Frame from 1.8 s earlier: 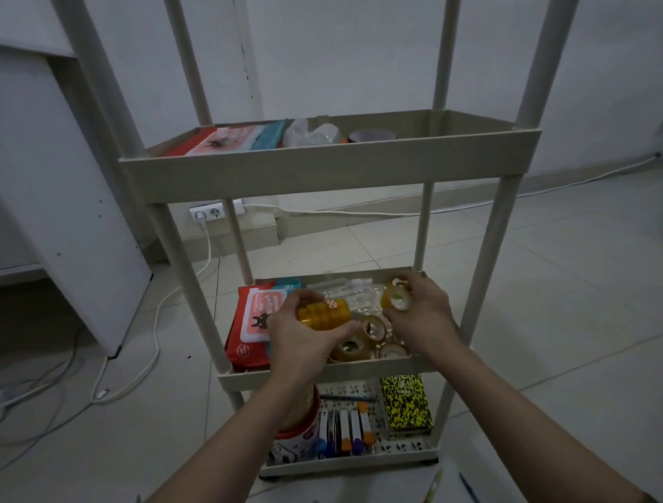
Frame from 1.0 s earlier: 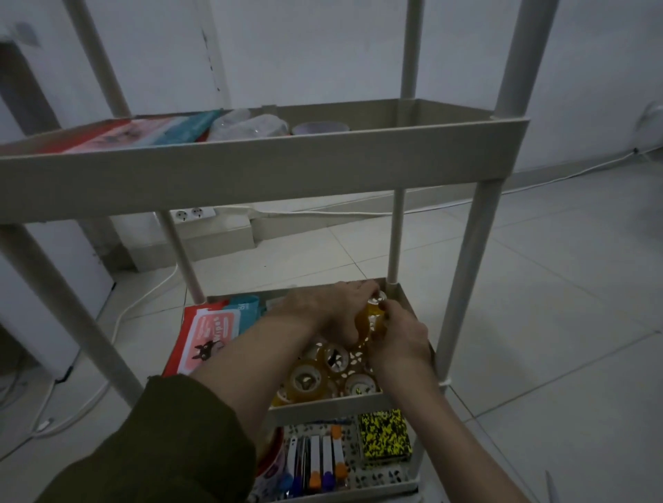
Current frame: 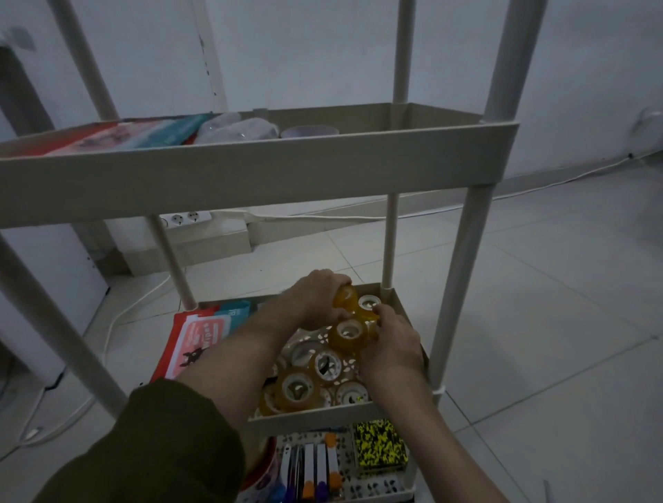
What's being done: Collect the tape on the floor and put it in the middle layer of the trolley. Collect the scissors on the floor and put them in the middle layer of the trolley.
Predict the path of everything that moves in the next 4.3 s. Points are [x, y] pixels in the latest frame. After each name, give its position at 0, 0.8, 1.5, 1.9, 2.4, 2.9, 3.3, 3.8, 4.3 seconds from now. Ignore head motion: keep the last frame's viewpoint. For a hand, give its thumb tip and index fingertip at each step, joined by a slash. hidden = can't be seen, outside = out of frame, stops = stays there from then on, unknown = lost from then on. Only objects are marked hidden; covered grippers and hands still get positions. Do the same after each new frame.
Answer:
stack of yellow tape rolls: [346, 298] [341, 302] [340, 294] [348, 313] [342, 311] stops
small yellow tape roll: [349, 333] [349, 331] [357, 331] [371, 339] [348, 354] stops
left hand: [355, 309]/[352, 275] [349, 304]/[351, 291] [366, 286]/[370, 282] [341, 291]/[358, 286] [299, 352]/[310, 338] outside/[300, 489] outside outside outside
right hand: [365, 342]/[370, 300] [364, 343]/[372, 299] [352, 325]/[355, 290] [336, 343]/[347, 291] [318, 372]/[325, 323] [344, 470]/[327, 431] outside outside outside

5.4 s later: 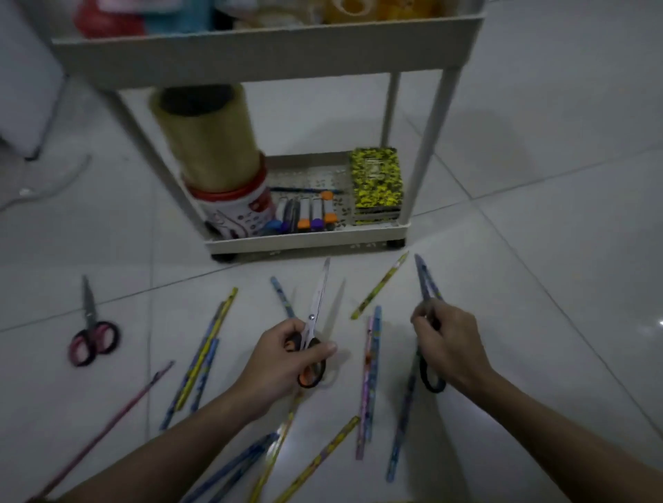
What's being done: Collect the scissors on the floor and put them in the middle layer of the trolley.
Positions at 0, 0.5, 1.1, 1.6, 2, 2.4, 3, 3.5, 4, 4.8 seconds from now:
orange and black scissors: [312, 334] [72, 341] [87, 324] [185, 323] [145, 168] hidden hidden hidden hidden hidden
blue and black scissors: [429, 327] [221, 353] [207, 350] [202, 318] [178, 181] hidden hidden hidden hidden hidden
pink and black scissors: [91, 330] [91, 330] [96, 327] [199, 326] [180, 185] hidden hidden hidden hidden hidden
left hand: [334, 346]/[312, 351] [99, 345]/[95, 364] [121, 322]/[107, 338] [205, 318]/[215, 309] [171, 124]/[215, 153] unknown
right hand: [418, 313]/[418, 327] [211, 344]/[201, 337] [194, 339]/[186, 337] [194, 279]/[184, 267] [174, 115]/[114, 77] unknown

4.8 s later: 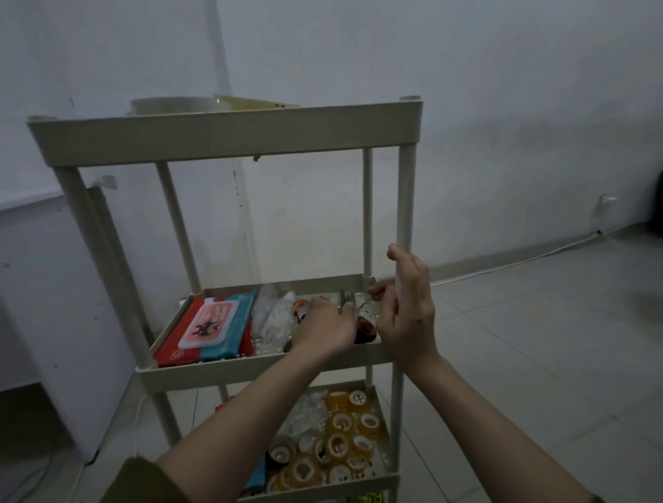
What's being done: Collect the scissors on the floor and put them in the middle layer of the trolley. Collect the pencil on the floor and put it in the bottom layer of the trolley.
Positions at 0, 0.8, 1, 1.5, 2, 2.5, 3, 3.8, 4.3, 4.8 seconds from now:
left hand: [345, 300]/[337, 314] [362, 323]/[337, 319] [361, 320]/[338, 317] [306, 359]/[310, 346] [287, 385]/[291, 338] outside outside outside outside outside
right hand: [390, 278]/[388, 244] [387, 272]/[386, 243] [387, 271]/[388, 242] [361, 334]/[358, 326] [347, 361]/[341, 329] outside outside outside outside outside

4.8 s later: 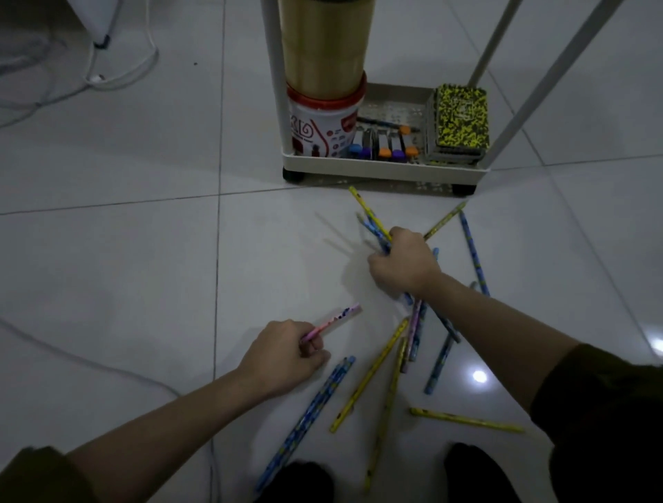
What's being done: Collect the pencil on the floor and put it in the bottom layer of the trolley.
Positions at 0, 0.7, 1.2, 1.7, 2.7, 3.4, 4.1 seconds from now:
pink pencil: [316, 332] [347, 305] [351, 308] [323, 232] [281, 172] hidden hidden
yellow patterned pencil: [381, 228] [433, 268] [410, 272] [383, 248] [275, 205] hidden hidden
pink patterned pencil: [411, 330] [411, 330] [421, 312] [384, 287] [299, 230] hidden hidden
blue patterned pencil: [421, 322] [421, 322] [419, 297] [370, 264] hidden hidden hidden
blue patterned pencil: [300, 425] [301, 368] [315, 342] [329, 309] hidden hidden hidden
blue patterned pencil: [313, 417] [311, 366] [319, 346] [326, 299] hidden hidden hidden
dark blue patterned pencil: [443, 353] [443, 353] [443, 353] [443, 353] [443, 353] [443, 353] [410, 313]
bunch of colourful pencils: hidden hidden hidden hidden [279, 224] [291, 210] [361, 319]
left hand: [331, 353]/[321, 350] [344, 325]/[333, 319] [336, 315]/[328, 305] [326, 239]/[337, 240] [287, 198]/[297, 202] [328, 197]/[314, 183] [381, 364]/[357, 347]
right hand: [375, 252]/[388, 255] [424, 293]/[449, 309] [403, 302]/[423, 302] [361, 249]/[353, 259] [340, 244]/[334, 231] [328, 249]/[306, 236] [424, 318]/[403, 317]

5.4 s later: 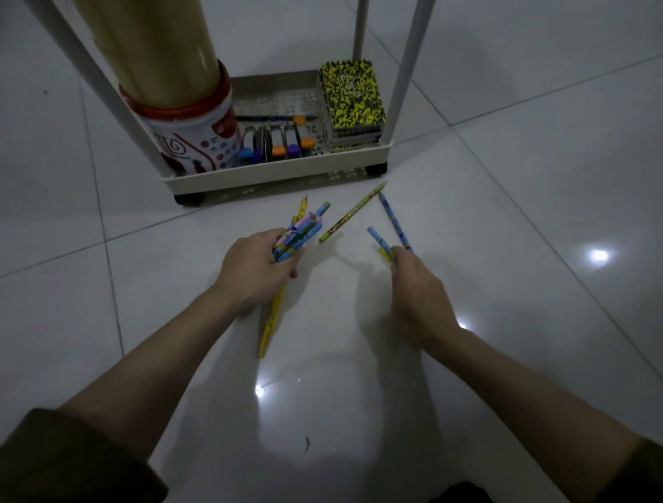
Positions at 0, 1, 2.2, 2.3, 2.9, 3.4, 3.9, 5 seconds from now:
yellow patterned pencil: [282, 285] [235, 273] hidden hidden hidden hidden hidden hidden
yellow patterned pencil: [273, 311] [207, 290] hidden hidden hidden hidden hidden hidden
dark blue patterned pencil: [383, 245] [325, 217] hidden hidden hidden hidden hidden hidden
yellow patterned pencil: [387, 256] [292, 182] hidden hidden hidden hidden hidden hidden
blue patterned pencil: [396, 223] [318, 220] hidden hidden hidden hidden hidden hidden
yellow-green pencil: [352, 212] [300, 230] hidden hidden hidden hidden hidden hidden
bunch of colourful pencils: [295, 239] [242, 231] [135, 243] [142, 247] [94, 246] [81, 232] [167, 79] [304, 105]
left hand: [302, 244]/[298, 255] [286, 235]/[278, 249] [165, 209]/[171, 204] [160, 205]/[171, 205] [158, 211]/[159, 234] [166, 233]/[155, 230] [226, 180]/[192, 183] [236, 157]/[238, 118]
right hand: [394, 264]/[389, 252] [306, 179]/[303, 206] [224, 234]/[173, 260] [225, 248]/[168, 271] [208, 217]/[160, 236] [52, 171]/[81, 201] [151, 42]/[147, 68] [277, 94]/[279, 97]

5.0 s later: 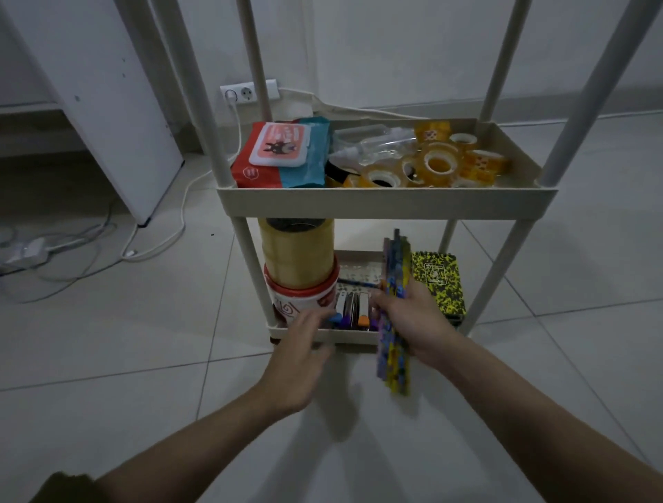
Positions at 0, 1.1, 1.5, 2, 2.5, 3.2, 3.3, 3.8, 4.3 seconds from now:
bunch of colourful pencils: [395, 311] [362, 274] [367, 270] [363, 264] [366, 272] [360, 275] [360, 275] [366, 277] [366, 277]
left hand: [330, 336]/[340, 305] [311, 410]/[335, 336] [312, 410]/[334, 346] [315, 410]/[334, 349] [313, 408]/[333, 352] [315, 412]/[331, 357] [317, 409]/[331, 359] [325, 369]/[336, 318] [274, 317]/[280, 284]
right hand: [374, 291]/[375, 296] [370, 288]/[362, 251] [381, 280]/[372, 253] [384, 280]/[374, 248] [403, 281]/[396, 278] [384, 285]/[369, 276] [386, 286]/[367, 268] [394, 331]/[378, 315] [463, 290]/[446, 286]

